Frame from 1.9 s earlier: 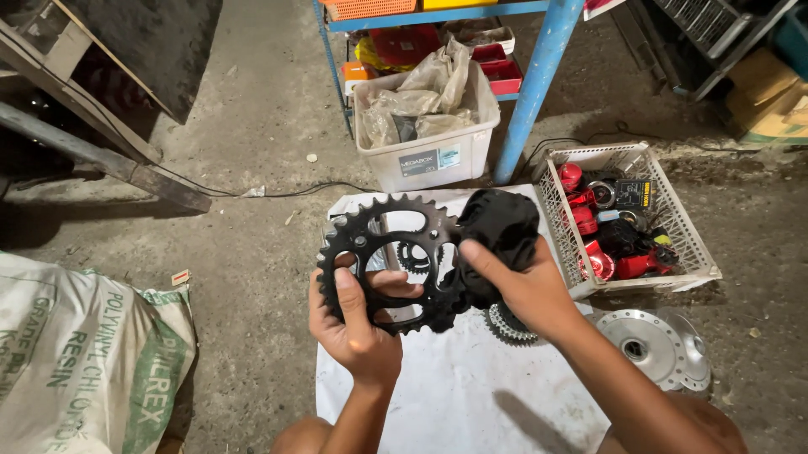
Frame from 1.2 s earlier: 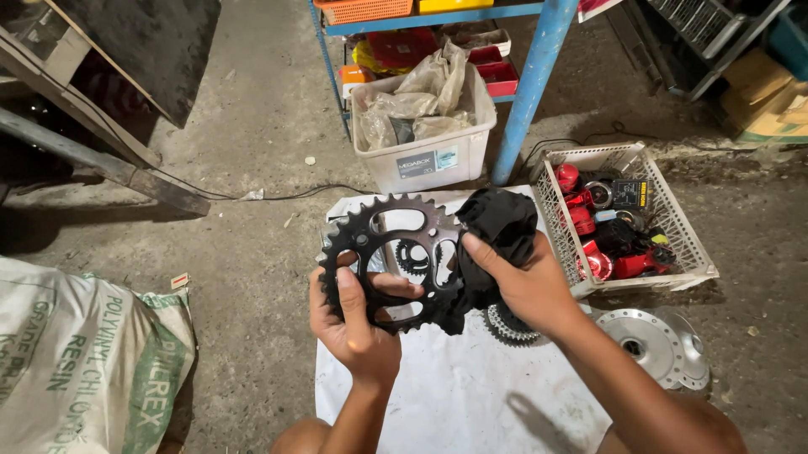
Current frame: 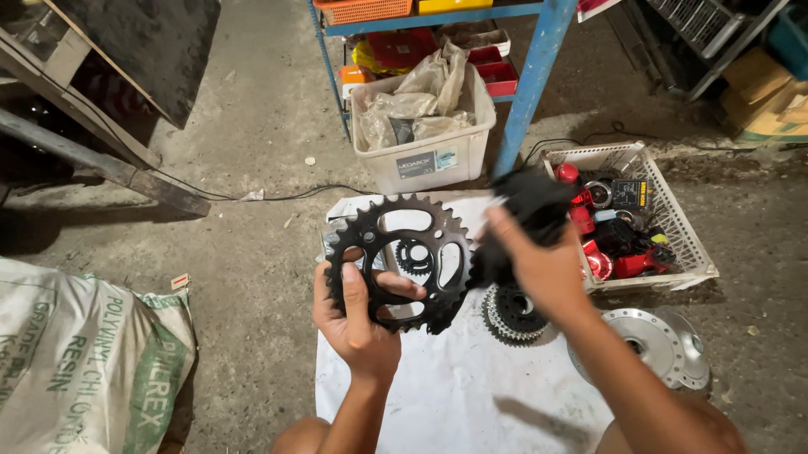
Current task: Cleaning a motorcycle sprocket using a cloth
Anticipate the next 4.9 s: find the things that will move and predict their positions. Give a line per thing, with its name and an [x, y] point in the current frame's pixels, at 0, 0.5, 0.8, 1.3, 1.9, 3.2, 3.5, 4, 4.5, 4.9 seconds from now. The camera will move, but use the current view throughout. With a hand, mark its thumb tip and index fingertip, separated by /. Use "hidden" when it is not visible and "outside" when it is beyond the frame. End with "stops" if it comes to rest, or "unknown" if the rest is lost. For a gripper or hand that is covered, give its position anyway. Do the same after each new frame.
large black motorcycle sprocket: [399, 262] [409, 268] [412, 266] [411, 267] [433, 275] [441, 287] [445, 287] [444, 280] stops
black cloth: [524, 218] [495, 219] [505, 228] [505, 210] [507, 230] [504, 221] [509, 228] [507, 227] [497, 226] [487, 228]
left hand: [348, 268]/[365, 259] [367, 274]/[380, 265] [365, 268]/[384, 259] [363, 269]/[380, 260] [387, 271]/[404, 262] [428, 284]/[441, 277] [423, 280]/[439, 272] [428, 289]/[438, 290] [437, 297]/[445, 281] [435, 298]/[441, 281]
right hand: [492, 214]/[523, 216] [456, 262]/[464, 241] [473, 237]/[474, 229] [493, 249]/[473, 234] [482, 226]/[477, 235] [492, 229]/[489, 219] [481, 228]/[477, 212] [483, 232]/[485, 215] [472, 237]/[475, 208] [473, 248]/[466, 232]

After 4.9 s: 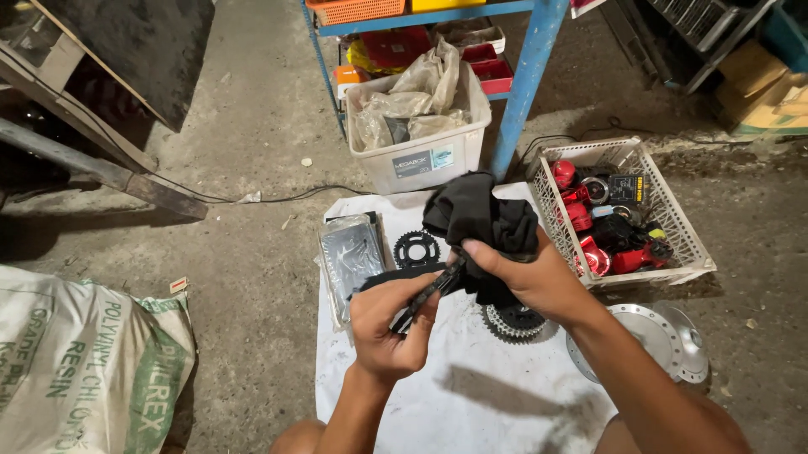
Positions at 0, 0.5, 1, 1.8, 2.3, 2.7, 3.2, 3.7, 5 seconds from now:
large black motorcycle sprocket: [447, 276] [448, 275] [443, 273] [450, 278] [451, 277] [451, 278] [444, 275] [448, 279] [427, 260]
left hand: [433, 296]/[438, 279] [429, 295]/[435, 280] [423, 287]/[428, 275] [434, 296]/[441, 282] [437, 296]/[441, 282] [437, 299]/[441, 287] [428, 291]/[432, 279] [434, 294]/[438, 280] [363, 271]/[382, 242]
right hand: [470, 246]/[463, 229] [471, 255]/[471, 233] [469, 256]/[469, 237] [475, 251]/[474, 234] [474, 250]/[472, 233] [475, 253]/[475, 240] [483, 246]/[478, 234] [467, 258]/[467, 243] [469, 260]/[473, 234]

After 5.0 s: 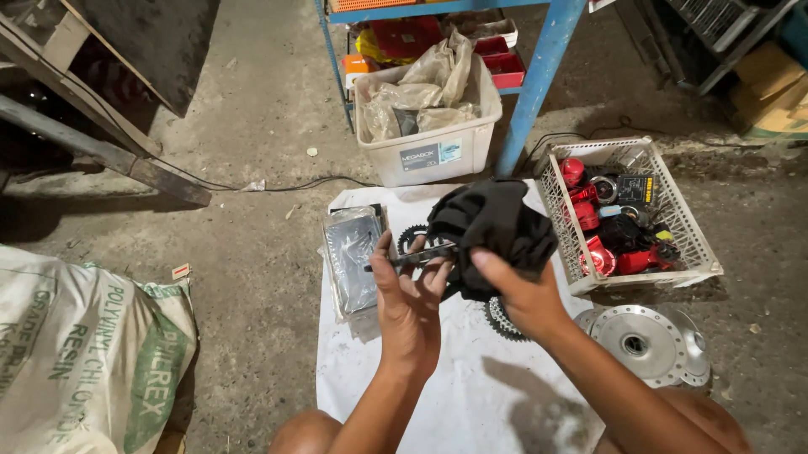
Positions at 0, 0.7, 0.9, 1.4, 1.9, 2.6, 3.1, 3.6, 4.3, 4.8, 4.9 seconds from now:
large black motorcycle sprocket: [436, 255] [428, 260] [427, 260] [410, 262] stops
black cloth: [495, 232] [485, 244] [485, 244] [469, 247] [484, 247] [477, 251] stops
left hand: [372, 264]/[390, 235] [388, 271]/[374, 245] [388, 270]/[375, 244] [371, 266]/[351, 237] [398, 271]/[347, 236] [387, 267]/[349, 231] [392, 267]/[358, 236] [397, 269]/[357, 237] [385, 259]/[361, 236] [401, 272]/[353, 239] [405, 273]/[353, 237]
right hand: [478, 256]/[481, 229] [464, 261]/[460, 245] [463, 263]/[458, 239] [455, 273]/[454, 260] [464, 268]/[461, 245] [458, 271]/[454, 249] [460, 265]/[457, 245] [464, 262]/[466, 241] [475, 259]/[471, 241] [456, 272]/[452, 248] [459, 274]/[457, 248]

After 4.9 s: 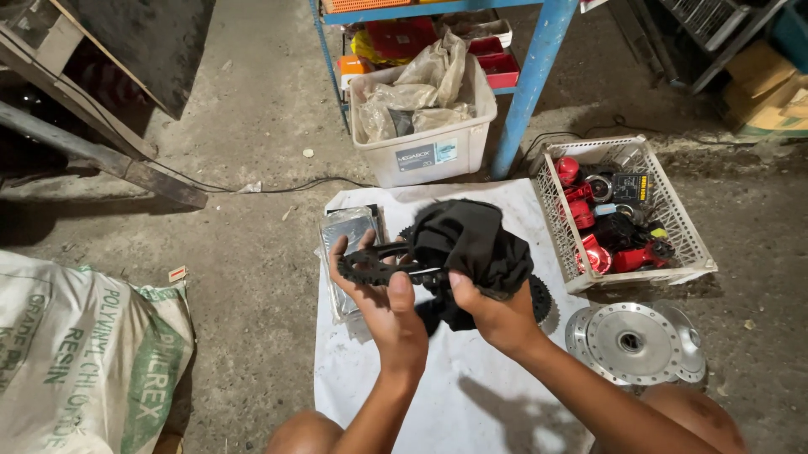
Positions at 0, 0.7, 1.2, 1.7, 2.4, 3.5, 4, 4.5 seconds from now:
large black motorcycle sprocket: [408, 264] [409, 262] [408, 262] [411, 263] [414, 259] [407, 264] [405, 265] [383, 266]
black cloth: [471, 250] [470, 256] [468, 257] [470, 258] [474, 245] [469, 256] [466, 256] [448, 259]
right hand: [453, 274]/[451, 249] [445, 278]/[442, 266] [447, 281]/[444, 258] [451, 281]/[448, 259] [471, 246]/[467, 237] [443, 263]/[432, 244] [444, 270]/[437, 250] [437, 289]/[431, 249]

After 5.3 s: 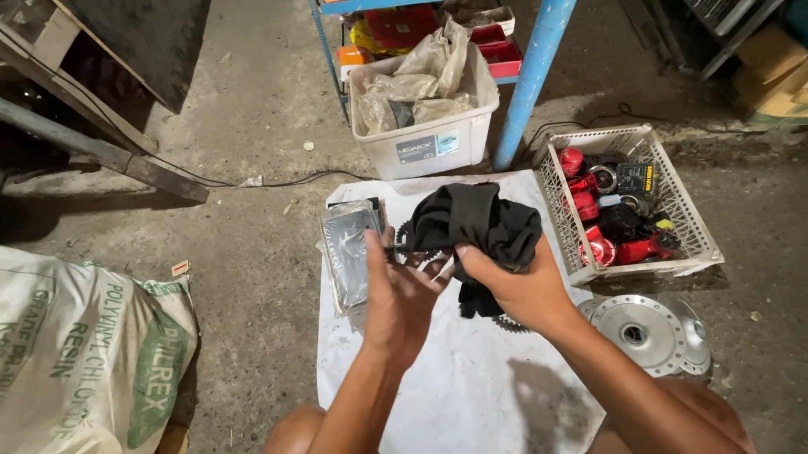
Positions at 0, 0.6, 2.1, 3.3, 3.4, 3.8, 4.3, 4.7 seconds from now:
large black motorcycle sprocket: [423, 251] [408, 252] [424, 259] [430, 256] [428, 254] [381, 267] [383, 258] [386, 260]
black cloth: [478, 230] [476, 237] [476, 238] [478, 232] [477, 228] [448, 258] [451, 253] [454, 253]
left hand: [359, 228]/[393, 212] [344, 250]/[407, 216] [355, 259]/[391, 236] [355, 253]/[390, 235] [348, 250]/[380, 232] [401, 253]/[360, 235] [404, 250]/[337, 230] [407, 251]/[341, 231]
right hand: [459, 248]/[465, 251] [453, 274]/[457, 242] [458, 261]/[457, 231] [468, 231]/[489, 230] [461, 225]/[479, 223] [456, 271]/[469, 274] [444, 278]/[435, 255] [449, 281]/[452, 252]

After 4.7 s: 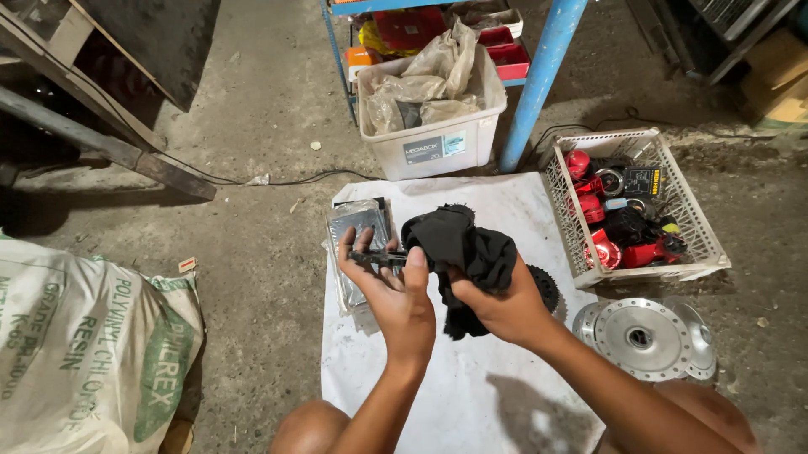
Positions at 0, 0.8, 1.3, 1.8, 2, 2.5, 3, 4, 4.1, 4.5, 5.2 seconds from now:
large black motorcycle sprocket: [394, 259] [387, 256] [393, 259] [395, 260] [388, 257] [421, 259] [391, 256] [411, 243] [424, 244] [406, 247] [408, 253]
black cloth: [461, 253] [455, 253] [457, 253] [461, 257] [455, 258] [471, 247] [453, 255] [472, 242] [481, 236] [475, 247] [469, 248]
left hand: [416, 250]/[350, 230] [412, 245]/[354, 228] [417, 251]/[348, 230] [416, 254]/[349, 230] [407, 255]/[348, 232] [410, 252]/[365, 229] [423, 252]/[350, 231] [405, 239]/[358, 206] [369, 233]/[353, 204] [340, 244]/[429, 204] [343, 246]/[402, 218]
right hand: [455, 281]/[459, 252] [449, 288]/[454, 247] [462, 280]/[462, 254] [453, 278]/[453, 250] [442, 291]/[451, 250] [476, 246]/[475, 246] [441, 291]/[450, 261] [465, 280]/[472, 243] [473, 278]/[484, 239] [472, 301]/[476, 252] [456, 287]/[463, 244]

